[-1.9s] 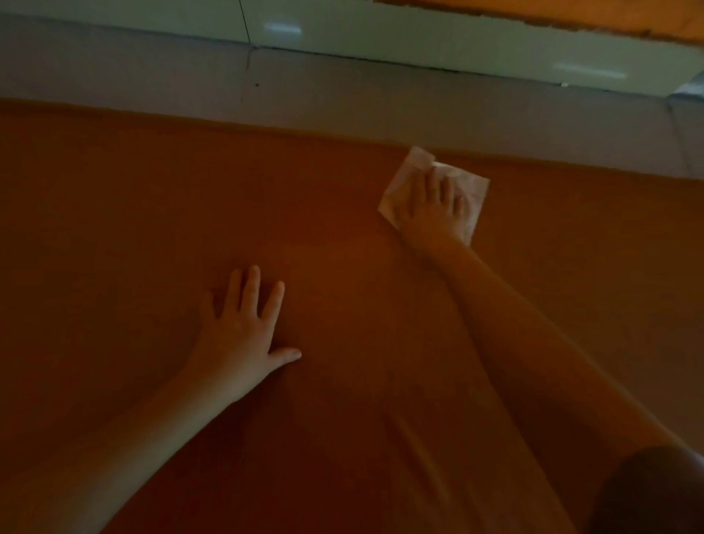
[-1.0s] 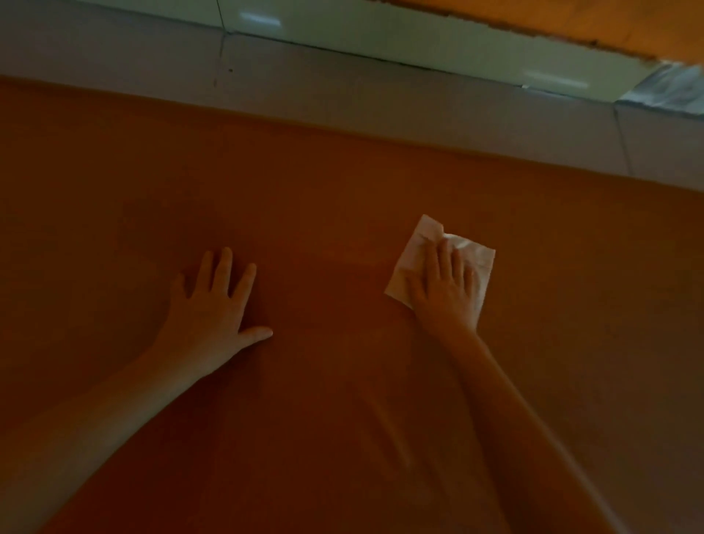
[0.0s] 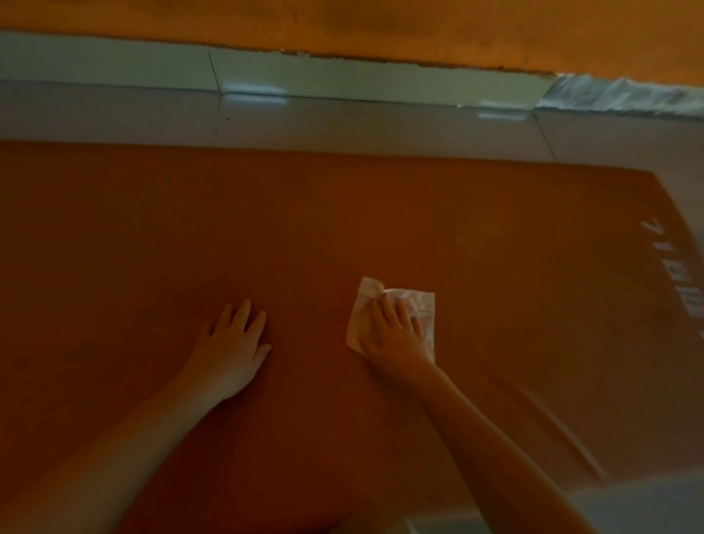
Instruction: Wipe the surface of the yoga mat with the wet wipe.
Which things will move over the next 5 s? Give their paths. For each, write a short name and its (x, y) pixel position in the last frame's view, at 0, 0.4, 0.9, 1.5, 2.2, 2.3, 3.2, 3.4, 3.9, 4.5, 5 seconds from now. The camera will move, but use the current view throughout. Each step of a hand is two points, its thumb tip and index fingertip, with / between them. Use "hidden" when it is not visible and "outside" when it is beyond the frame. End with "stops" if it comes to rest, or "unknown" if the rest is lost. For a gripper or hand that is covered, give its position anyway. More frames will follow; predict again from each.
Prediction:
white wet wipe: (393, 324) (383, 360) (439, 379) (431, 382) (512, 409) (500, 397) (476, 339) (449, 357) (444, 311) (420, 229) (391, 186)
left hand: (272, 341)/(264, 306) (299, 366)/(284, 329) (295, 369)/(280, 338) (331, 348)/(307, 321) (360, 343)/(345, 314) (360, 343)/(346, 313) (360, 344)/(347, 312) (361, 345)/(347, 313) (362, 333)/(343, 298) (346, 279)/(320, 237) (348, 277)/(323, 232)
right hand: (363, 334)/(374, 297) (354, 376)/(359, 335) (413, 394)/(409, 349) (405, 404)/(402, 356) (487, 420)/(487, 366) (466, 406)/(470, 362) (447, 344)/(453, 310) (432, 377)/(417, 329) (427, 328)/(414, 287) (396, 234)/(401, 206) (369, 191)/(374, 165)

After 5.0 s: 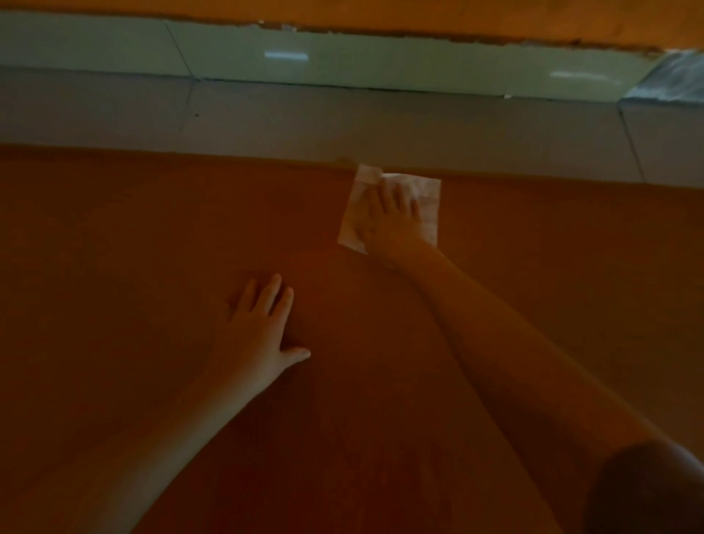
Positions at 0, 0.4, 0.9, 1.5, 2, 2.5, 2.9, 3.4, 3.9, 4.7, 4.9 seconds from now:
white wet wipe: (392, 215) (440, 204) (454, 232) (417, 349) (442, 415) (471, 481) outside outside outside (593, 448) (581, 505)
left hand: (313, 344)/(290, 277) (313, 344)/(290, 277) (311, 343)/(287, 278) (310, 343)/(292, 285) (327, 412)/(314, 348) (352, 492)/(330, 418) (350, 526)/(327, 441) (371, 485)/(331, 434) (414, 461)/(392, 405) (425, 463)/(408, 403) (424, 466)/(409, 403)
right hand: (360, 221)/(372, 183) (411, 201)/(432, 171) (424, 233)/(441, 204) (386, 375)/(386, 325) (410, 446)/(409, 378) (436, 492)/(442, 430) outside/(471, 500) outside outside (548, 452)/(562, 399) outside/(531, 434)

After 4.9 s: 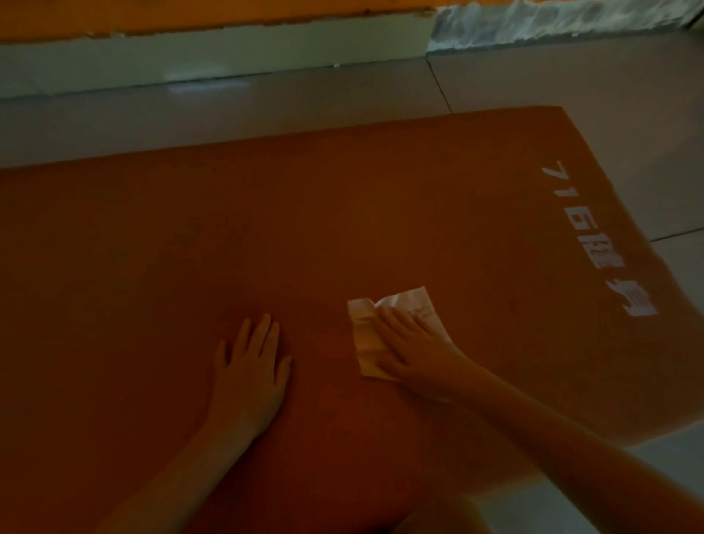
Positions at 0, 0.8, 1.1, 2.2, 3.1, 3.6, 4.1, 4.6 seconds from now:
white wet wipe: (399, 338) (359, 247) (374, 203) (380, 153) (409, 233) (422, 295) (447, 347) (487, 368)
left hand: (289, 349)/(275, 311) (292, 306)/(265, 266) (285, 274)/(262, 226) (288, 280)/(273, 217) (286, 273)/(274, 235) (308, 333)/(294, 296) (331, 354)/(313, 315) (347, 357)/(325, 324)
right hand: (375, 360)/(373, 308) (332, 264)/(338, 228) (345, 209)/(356, 180) (351, 157)/(365, 133) (381, 240)/(389, 211) (394, 306)/(396, 272) (416, 352)/(415, 317) (458, 382)/(452, 337)

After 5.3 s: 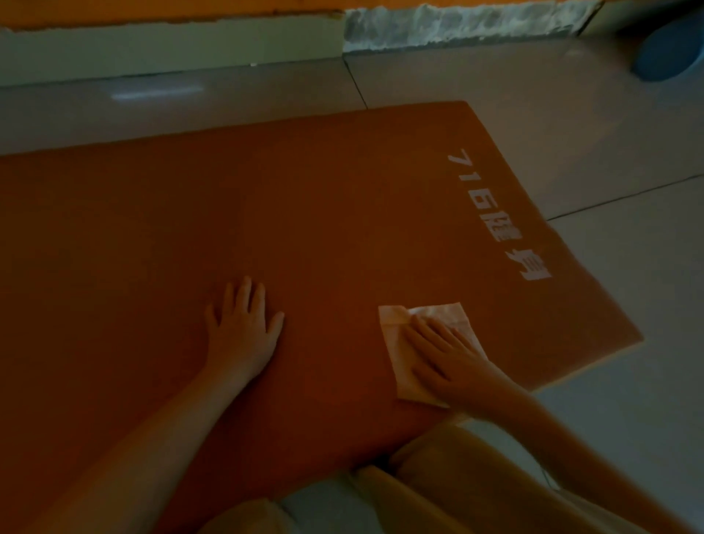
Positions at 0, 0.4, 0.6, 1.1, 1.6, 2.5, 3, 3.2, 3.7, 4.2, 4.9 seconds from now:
white wet wipe: (432, 353) (429, 342) (432, 295) (394, 260) (363, 224) (328, 178) (302, 146) (310, 143) (366, 144) (385, 184) (386, 267)
left hand: (283, 307)/(260, 278) (282, 308)/(260, 278) (281, 308)/(260, 278) (282, 307)/(260, 279) (279, 294)/(257, 266) (264, 239)/(231, 197) (264, 241)/(231, 199) (264, 241)/(231, 198) (264, 240)/(232, 198) (260, 238)/(232, 202) (301, 296)/(284, 263)
right hand: (423, 366)/(407, 319) (419, 352)/(401, 311) (409, 298)/(409, 272) (370, 264)/(376, 237) (337, 230)/(344, 202) (306, 189)/(307, 160) (278, 150)/(283, 125) (292, 148)/(290, 124) (344, 153)/(350, 128) (364, 188)/(372, 165) (365, 279)/(362, 246)

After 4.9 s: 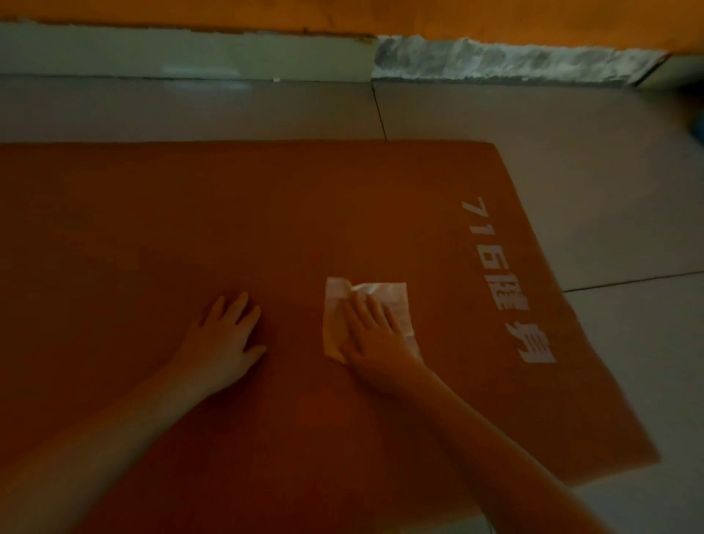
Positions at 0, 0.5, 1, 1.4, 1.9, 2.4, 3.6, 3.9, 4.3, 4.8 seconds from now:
white wet wipe: (370, 323) (385, 355) (434, 378) (469, 422) (504, 422) (495, 362) (443, 309) (440, 285) (432, 236) (419, 209)
left hand: (268, 341)/(260, 299) (282, 359)/(267, 318) (293, 366)/(273, 329) (339, 340)/(314, 304) (350, 330)/(332, 294) (349, 332)/(334, 297) (336, 334)/(322, 314) (347, 301)/(328, 274) (357, 295)/(331, 262) (355, 262)/(335, 214)
right hand: (343, 333)/(348, 293) (357, 365)/(362, 326) (410, 387)/(409, 345) (449, 437)/(444, 379) (484, 448)/(470, 375) (471, 364)/(467, 323) (427, 319)/(427, 288) (416, 292)/(422, 256) (406, 241)/(416, 213) (396, 216)/(403, 186)

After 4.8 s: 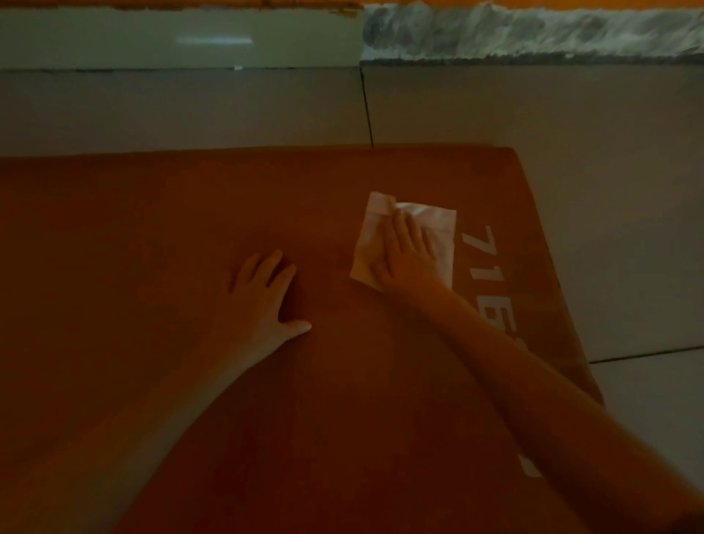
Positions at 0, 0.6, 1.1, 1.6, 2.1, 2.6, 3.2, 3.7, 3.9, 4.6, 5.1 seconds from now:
white wet wipe: (405, 246) (371, 213) (424, 195) (452, 285) (477, 348) (482, 421) (535, 487) (614, 530) (618, 523) (638, 530) (547, 454)
left hand: (315, 318)/(293, 253) (316, 318)/(303, 243) (314, 320)/(303, 244) (317, 317)/(303, 242) (319, 366)/(308, 310) (332, 433)/(323, 367) (352, 481)/(341, 416) (389, 451)/(357, 397) (388, 452)/(364, 397) (388, 448)/(368, 396) (389, 430)/(369, 378)
right hand: (373, 254)/(386, 213) (347, 230)/(348, 187) (395, 203)/(403, 166) (423, 302)/(423, 261) (445, 362)/(447, 309) (448, 437)/(444, 370) (497, 500)/(493, 435) outside/(568, 465) (581, 532)/(573, 459) outside/(598, 462) (526, 469)/(509, 409)

